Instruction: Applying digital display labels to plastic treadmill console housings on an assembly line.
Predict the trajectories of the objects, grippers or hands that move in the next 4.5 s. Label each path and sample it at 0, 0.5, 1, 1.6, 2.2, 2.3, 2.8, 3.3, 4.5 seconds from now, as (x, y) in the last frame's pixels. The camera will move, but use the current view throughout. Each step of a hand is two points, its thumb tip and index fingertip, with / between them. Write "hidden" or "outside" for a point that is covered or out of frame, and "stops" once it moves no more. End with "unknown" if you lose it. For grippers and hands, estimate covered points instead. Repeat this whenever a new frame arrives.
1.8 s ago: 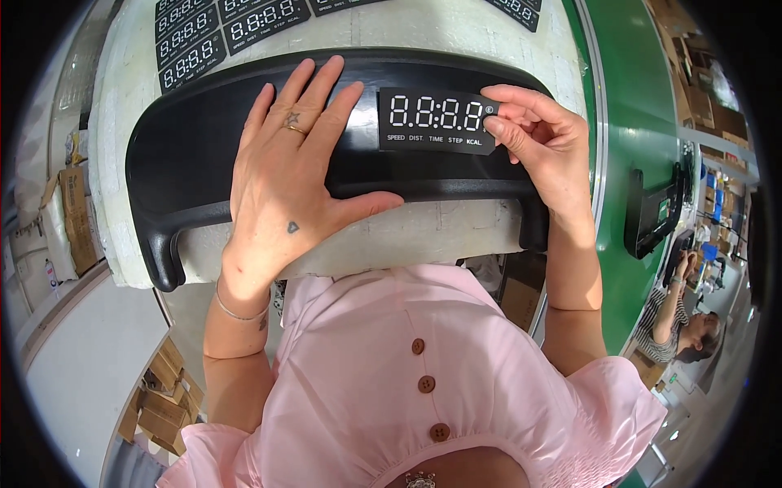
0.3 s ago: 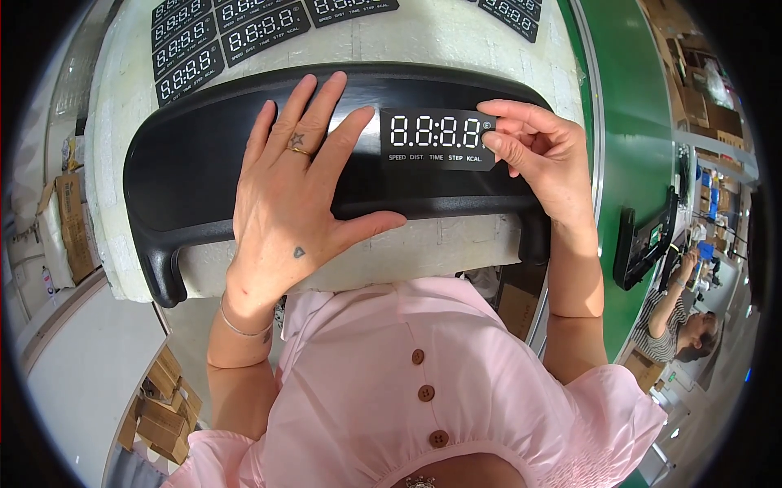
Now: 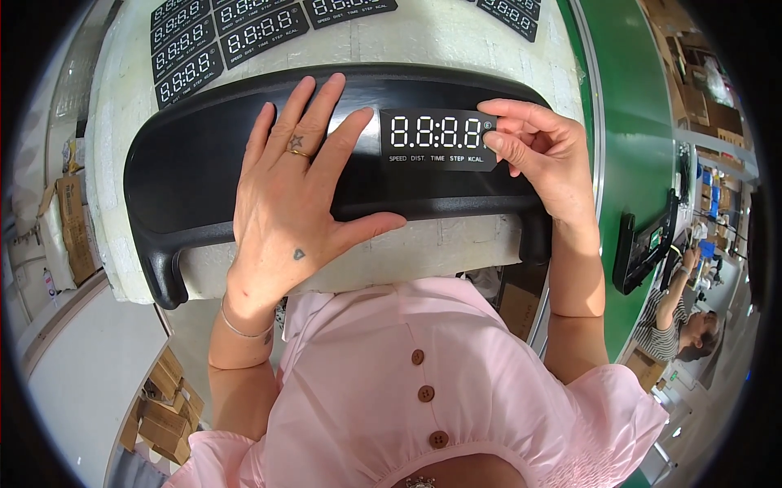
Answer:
black plastic console housing: (345, 144) (345, 144) (345, 144) (345, 144) (345, 144) (345, 144) (345, 144) (345, 144) (366, 149)
black digital display label: (437, 139) (436, 140) (438, 140) (439, 141) (435, 141) (436, 140) (438, 141) (438, 142) (421, 149)
right hand: (486, 139)/(480, 106) (487, 140)/(480, 106) (487, 142)/(479, 106) (487, 142)/(480, 110) (478, 133)/(485, 113) (480, 133)/(487, 112) (480, 131)/(491, 111) (480, 131)/(500, 109) (379, 127)/(382, 54)

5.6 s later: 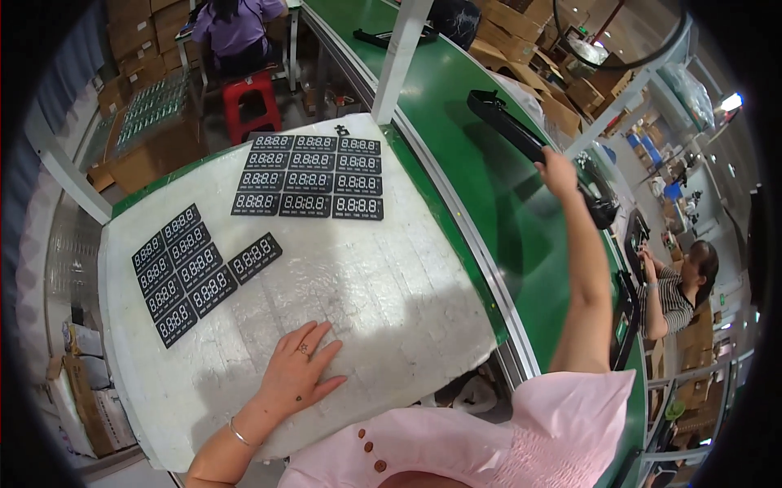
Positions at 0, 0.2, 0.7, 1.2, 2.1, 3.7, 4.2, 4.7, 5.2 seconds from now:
black plastic console housing: (538, 149) (508, 149) (466, 117) (534, 154) stops
black digital display label: (255, 257) (255, 257) (255, 257) (258, 254) (255, 250) (263, 170) (256, 202) (254, 204) (259, 225)
sheet of black display labels: (181, 273) (181, 273) (181, 273) (181, 273) (169, 268) (245, 203) stops
left hand: (341, 377)/(339, 347) (349, 371)/(343, 337) (354, 371)/(346, 341) (267, 266)/(249, 224) (263, 255)/(249, 228) (225, 246)/(231, 240) (228, 248)/(232, 243) (231, 249)/(232, 242) (226, 257)/(223, 246)
right hand: (537, 165)/(546, 153) (502, 154)/(511, 146) (481, 131)/(475, 112) (292, 238)/(278, 214) (282, 241)/(274, 228) (275, 213)/(273, 188) (278, 212)/(273, 195) (282, 214)/(273, 194) (280, 214)/(276, 211)

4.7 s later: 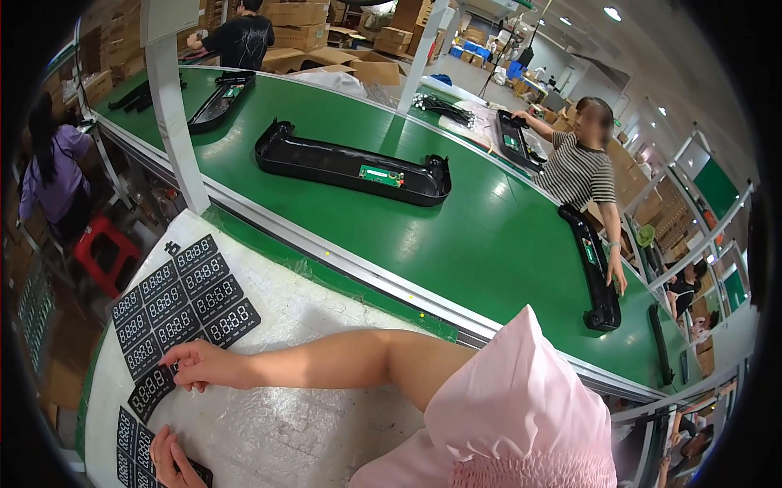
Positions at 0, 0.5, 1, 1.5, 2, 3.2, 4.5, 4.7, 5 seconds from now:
black plastic console housing: (222, 102) (222, 102) (222, 102) (222, 102) (222, 102) (248, 117) (283, 472) (286, 481) (277, 482)
black digital display label: (152, 392) (169, 410) (163, 399) (166, 404) (220, 92) hidden (327, 318) (324, 301) (321, 281)
left hand: (171, 441)/(167, 431) (175, 445)/(165, 435) (172, 447)/(171, 439) (171, 443)/(172, 436) (203, 451)/(192, 441) (303, 438)/(278, 412) outside (308, 480)/(246, 476) (450, 437)/(425, 406)
right hand: (178, 380)/(159, 362) (176, 382)/(172, 380) (181, 387)/(172, 383) (184, 381)/(166, 372) (257, 165)/(237, 155) (267, 136)/(280, 89) (371, 389)/(355, 314) (358, 374)/(354, 300) (371, 296)/(359, 261)

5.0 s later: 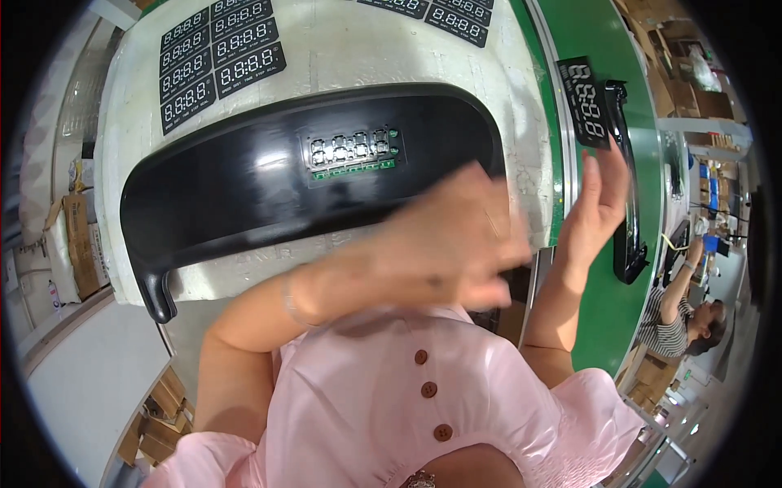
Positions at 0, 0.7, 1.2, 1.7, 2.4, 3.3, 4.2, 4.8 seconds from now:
black digital display label: (584, 102) (396, 114) (369, 153) (371, 147) (371, 139) (394, 122) (394, 117) (396, 112)
left hand: (498, 306)/(519, 260) (362, 330)/(400, 276) (323, 231)/(285, 116) (324, 221)/(287, 114) (323, 211)/(291, 112) unknown
right hand: (584, 156)/(604, 132) (448, 115)/(452, 75) (416, 145)/(406, 115) (416, 140)/(407, 110) (414, 131)/(406, 102) (437, 114)/(429, 85) (430, 106)/(431, 86) (432, 101)/(437, 81)

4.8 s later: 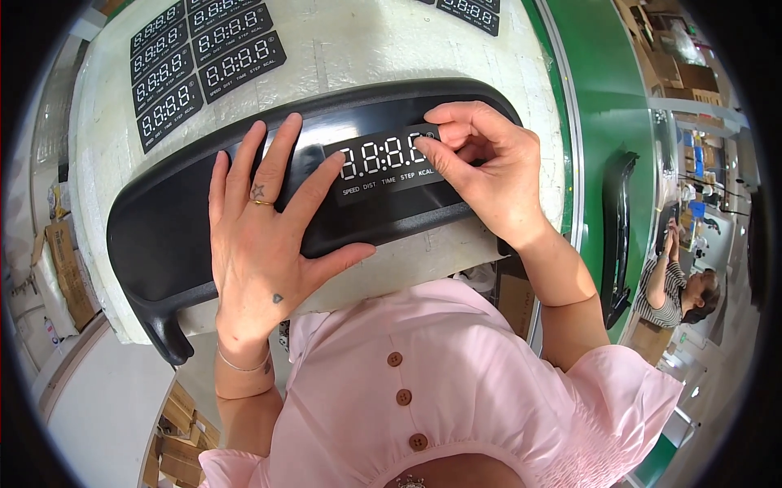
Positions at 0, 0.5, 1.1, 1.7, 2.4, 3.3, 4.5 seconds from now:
black plastic console housing: (313, 173) (313, 173) (313, 173) (318, 162) (624, 76) (580, 3) (596, 39)
black digital display label: hidden hidden hidden hidden outside outside (228, 18)
sheet of black display labels: (197, 59) (197, 59) (197, 59) (197, 59) (197, 59) (199, 48) (232, 97)
left hand: (357, 250)/(332, 160) (357, 244)/(334, 154) (352, 245)/(335, 155) (333, 253)/(348, 187) (502, 205)/(545, 193) (213, 53)/(196, 31) (243, 40)/(212, 6)
right hand: (424, 144)/(430, 120) (427, 140)/(430, 111) (447, 113)/(466, 75) (417, 174)/(384, 74) (705, 259)/(729, 234) (590, 25)/(599, 8) (248, 13)/outside

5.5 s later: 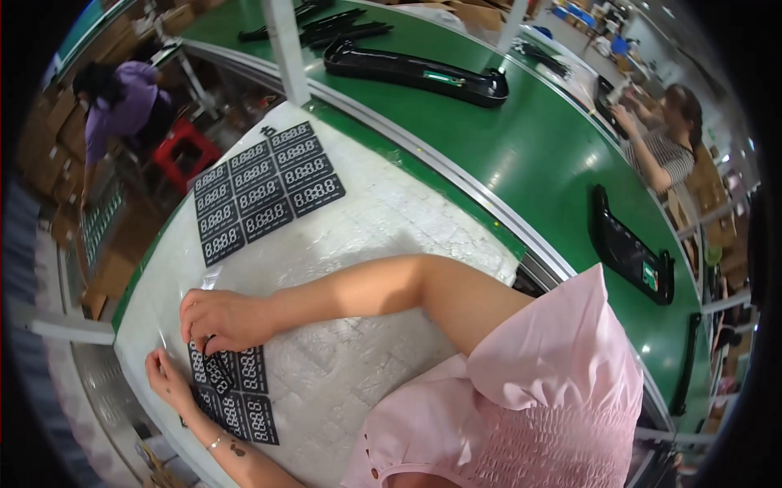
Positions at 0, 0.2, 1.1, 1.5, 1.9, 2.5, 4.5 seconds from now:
black plastic console housing: (415, 73) (415, 73) (415, 73) (415, 73) (444, 90) (433, 95) (415, 67)
black digital display label: (215, 368) (217, 304) (236, 207) (359, 100) (437, 54) (480, 53) (480, 53)
left hand: (161, 348)/(163, 349) (160, 343)/(154, 338) (182, 339)/(170, 332) (186, 339)/(174, 330) (189, 340)/(177, 332) (188, 344)/(176, 335) (195, 346)/(179, 337)
right hand: (212, 352)/(208, 344) (222, 282)/(219, 272) (273, 215)/(257, 194) (422, 91)/(455, 64) (409, 93)/(440, 63) (457, 89)/(485, 64) (448, 58)/(478, 56)

